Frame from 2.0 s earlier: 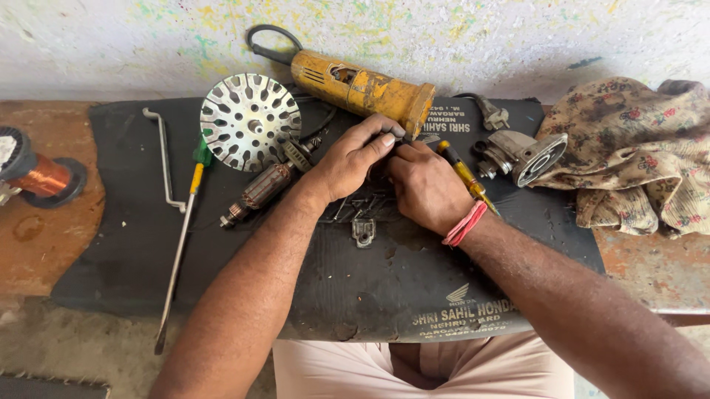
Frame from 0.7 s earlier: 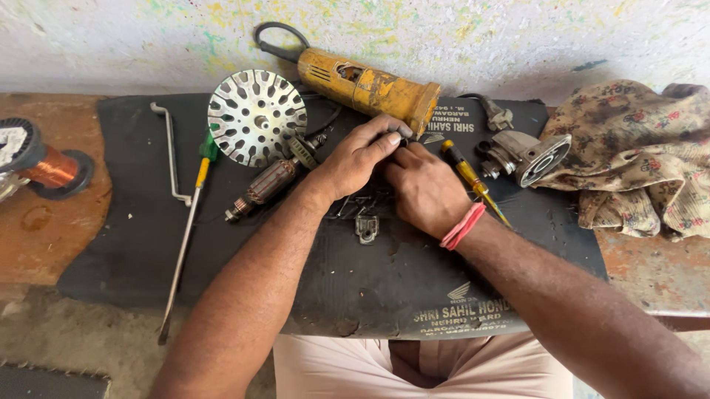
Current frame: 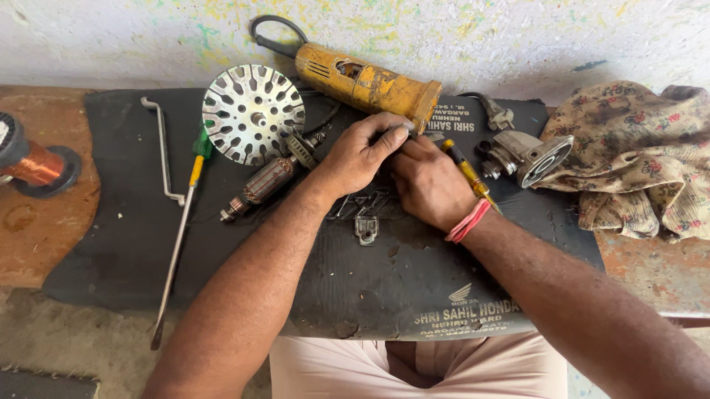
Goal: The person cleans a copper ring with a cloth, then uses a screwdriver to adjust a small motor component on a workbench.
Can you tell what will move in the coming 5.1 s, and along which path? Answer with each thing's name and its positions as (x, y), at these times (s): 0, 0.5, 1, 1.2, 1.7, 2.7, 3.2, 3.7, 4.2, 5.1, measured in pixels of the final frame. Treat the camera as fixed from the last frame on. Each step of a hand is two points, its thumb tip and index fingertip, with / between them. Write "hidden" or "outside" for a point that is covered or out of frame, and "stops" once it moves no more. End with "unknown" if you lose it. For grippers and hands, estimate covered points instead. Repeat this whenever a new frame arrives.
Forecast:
left hand: (403, 131)/(409, 126) (404, 134)/(411, 131) (407, 135)/(412, 127) (407, 139)/(412, 126) (402, 147)/(402, 118) (402, 132)/(399, 135) (405, 137)/(402, 136) (404, 134)/(399, 139) (403, 135)/(401, 138) (407, 194)/(416, 119)
right hand: (395, 177)/(387, 166) (391, 178)/(385, 165) (385, 173)/(383, 166) (421, 165)/(415, 156) (440, 149)/(435, 142) (403, 182)/(392, 173) (398, 183)/(388, 173) (400, 180)/(390, 173) (405, 187)/(392, 176) (472, 108)/(457, 103)

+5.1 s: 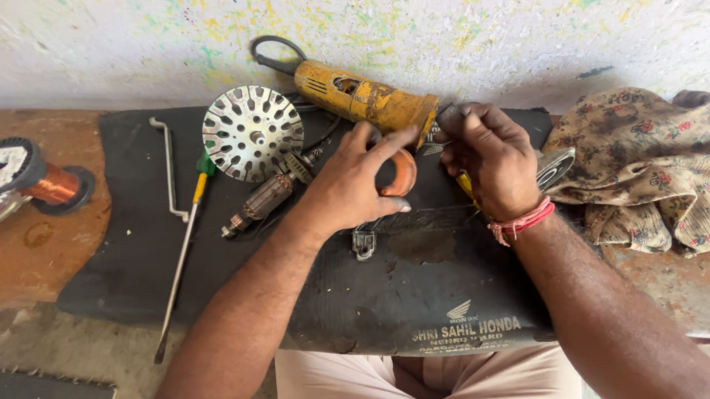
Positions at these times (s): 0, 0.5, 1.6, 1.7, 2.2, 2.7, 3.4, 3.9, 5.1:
orange copper-colored ring: (399, 173) (389, 162) (392, 169) (393, 165) (391, 161) (389, 162) (391, 165) (390, 165) (384, 162)
brown sandpaper strip: (449, 120) (443, 137) hidden hidden hidden hidden hidden (415, 135) (418, 121)
left hand: (404, 210)/(411, 134) (404, 202)/(391, 130) (397, 188)/(384, 170) (402, 191)/(381, 177) (410, 173)/(383, 168) (408, 171)/(390, 158) (404, 165)/(388, 161) (399, 171)/(383, 169) (407, 171)/(391, 159)
right hand: (469, 122)/(454, 117) (447, 148)/(453, 144) (424, 161)/(429, 154) (432, 146)/(443, 144) (414, 162)/(419, 155) (412, 169)/(409, 153) (413, 164)/(414, 153) (411, 156)/(408, 149) (403, 180)/(401, 166)

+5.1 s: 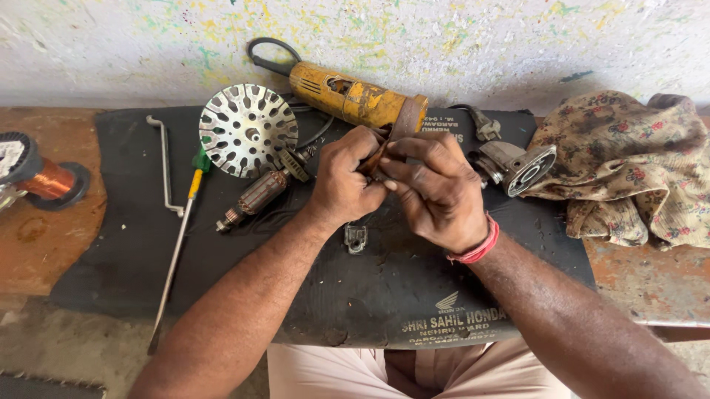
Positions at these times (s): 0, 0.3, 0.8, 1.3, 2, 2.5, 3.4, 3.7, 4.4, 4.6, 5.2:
orange copper-colored ring: (375, 158) (379, 146) (383, 123) (369, 127) (371, 144) (383, 142) (388, 143) (381, 151) (391, 148) (387, 139) (398, 136)
brown sandpaper strip: (407, 120) (408, 143) (409, 181) (409, 181) (399, 172) (444, 126) hidden hidden hidden (442, 114) (418, 248)
left hand: (397, 167)/(382, 156) (392, 163)/(382, 152) (384, 156)/(374, 146) (384, 154)/(368, 138) (387, 151)/(365, 134) (396, 161)/(371, 148) (400, 158)/(381, 148) (393, 161)/(379, 148) (405, 170)/(386, 157) (405, 174)/(393, 159) (399, 170)/(367, 95)
right hand: (392, 174)/(391, 161) (431, 135)/(428, 135) (410, 238)/(411, 208) (388, 294)/(381, 269) (408, 186)/(412, 171) (446, 133)/(452, 122) (445, 121)/(438, 112) (406, 148)/(392, 130) (421, 128)/(415, 126) (468, 107)/(452, 114) (424, 140)/(425, 127)

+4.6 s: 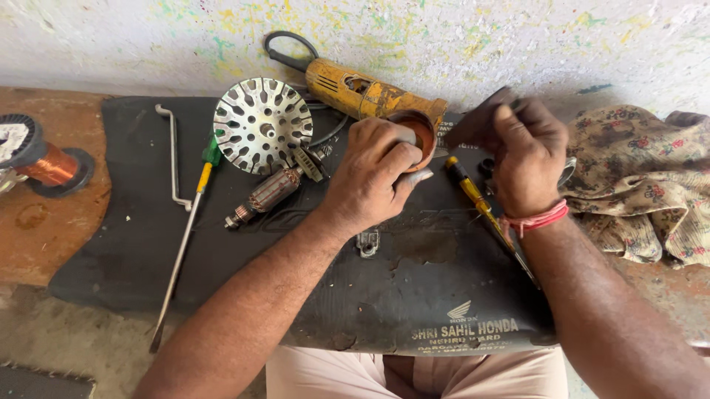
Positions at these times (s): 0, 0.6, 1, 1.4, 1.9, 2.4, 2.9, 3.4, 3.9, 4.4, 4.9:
orange copper-colored ring: (412, 140) (424, 137) (410, 148) (396, 144) (396, 153) (406, 159) (405, 169) (406, 167) (405, 163) (406, 166) (409, 167)
brown sandpaper strip: (477, 117) (440, 253) (440, 253) (439, 266) (437, 181) hidden hidden hidden hidden hidden hidden
left hand: (427, 176)/(418, 160) (424, 172)/(398, 93) (416, 174)/(412, 110) (381, 134)/(392, 107) (387, 128)/(402, 125) (419, 151)/(419, 137) (415, 152)/(419, 143) (417, 153)/(422, 141) (423, 156)/(420, 133) (426, 159)/(422, 136) (427, 163)/(425, 137)
right hand: (498, 112)/(480, 118) (448, 143)/(449, 130) (435, 167)/(434, 156) (436, 284)/(420, 257) (438, 188)/(441, 184) (424, 156)/(441, 153) (429, 154)/(442, 152) (426, 157)/(445, 158) (429, 154)/(450, 158) (430, 157)/(449, 159) (428, 160)/(447, 158)

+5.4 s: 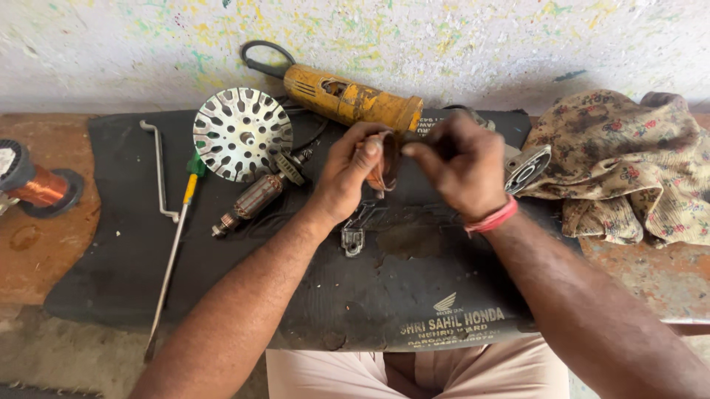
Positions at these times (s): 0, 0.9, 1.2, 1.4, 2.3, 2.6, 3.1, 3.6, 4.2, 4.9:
orange copper-colored ring: (383, 162) (399, 160) (404, 164) (398, 166) (396, 171) (403, 165) (399, 165) (385, 157) (395, 163) (400, 170)
left hand: (374, 145)/(393, 136) (414, 176)/(408, 137) (422, 186)/(409, 141) (420, 182)/(407, 138) (418, 180)/(405, 143) (423, 189)/(407, 138) (420, 188)/(405, 138) (368, 136)/(391, 120) (411, 182)/(405, 141) (408, 173)/(405, 160)
right hand: (413, 147)/(435, 143) (413, 154)/(425, 153) (411, 156)/(427, 156) (412, 156)/(430, 157) (409, 158)/(428, 160) (399, 164)/(414, 160) (398, 162)/(418, 162) (442, 127)/(448, 115) (406, 167)/(415, 160) (411, 156)/(428, 159)

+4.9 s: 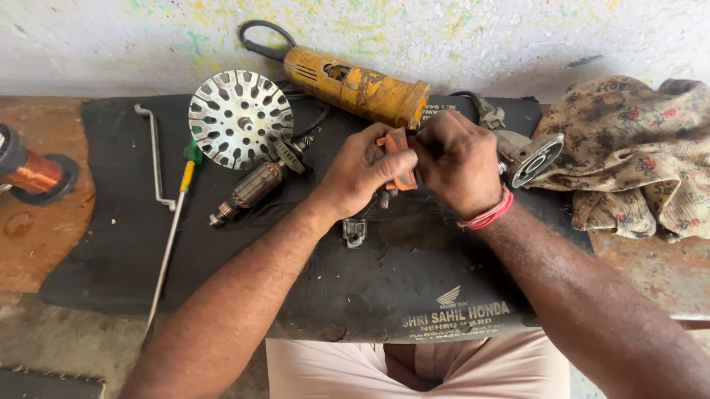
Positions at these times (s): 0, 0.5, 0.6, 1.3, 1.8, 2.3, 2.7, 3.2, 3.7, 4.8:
orange copper-colored ring: (399, 158) (402, 162) (395, 171) (404, 155) (379, 143) (382, 150) (382, 152) (375, 146) (383, 171) (376, 164)
brown sandpaper strip: hidden hidden hidden hidden (456, 126) (417, 206) (417, 206) (417, 206) (417, 206) hidden
floral cloth rag: (628, 153) (628, 153) (628, 153) (628, 153) (628, 153) (628, 153) (628, 153) (660, 178) (564, 184) (554, 184)
left hand: (408, 161)/(405, 147) (404, 155)/(407, 154) (399, 145)/(408, 160) (423, 183)/(404, 137) (352, 115)/(387, 146) (368, 135)/(384, 152) (375, 142)/(387, 143) (358, 133)/(383, 133) (372, 136)/(396, 147) (371, 129)/(386, 153)
right hand: (411, 144)/(429, 147) (410, 148)/(428, 147) (413, 146)/(427, 147) (406, 155)/(422, 150) (456, 113)/(459, 106) (510, 86)/(504, 101) (691, 68)/(692, 63) (682, 19)/(671, 21) (384, 156)/(388, 144) (395, 169)/(391, 163)

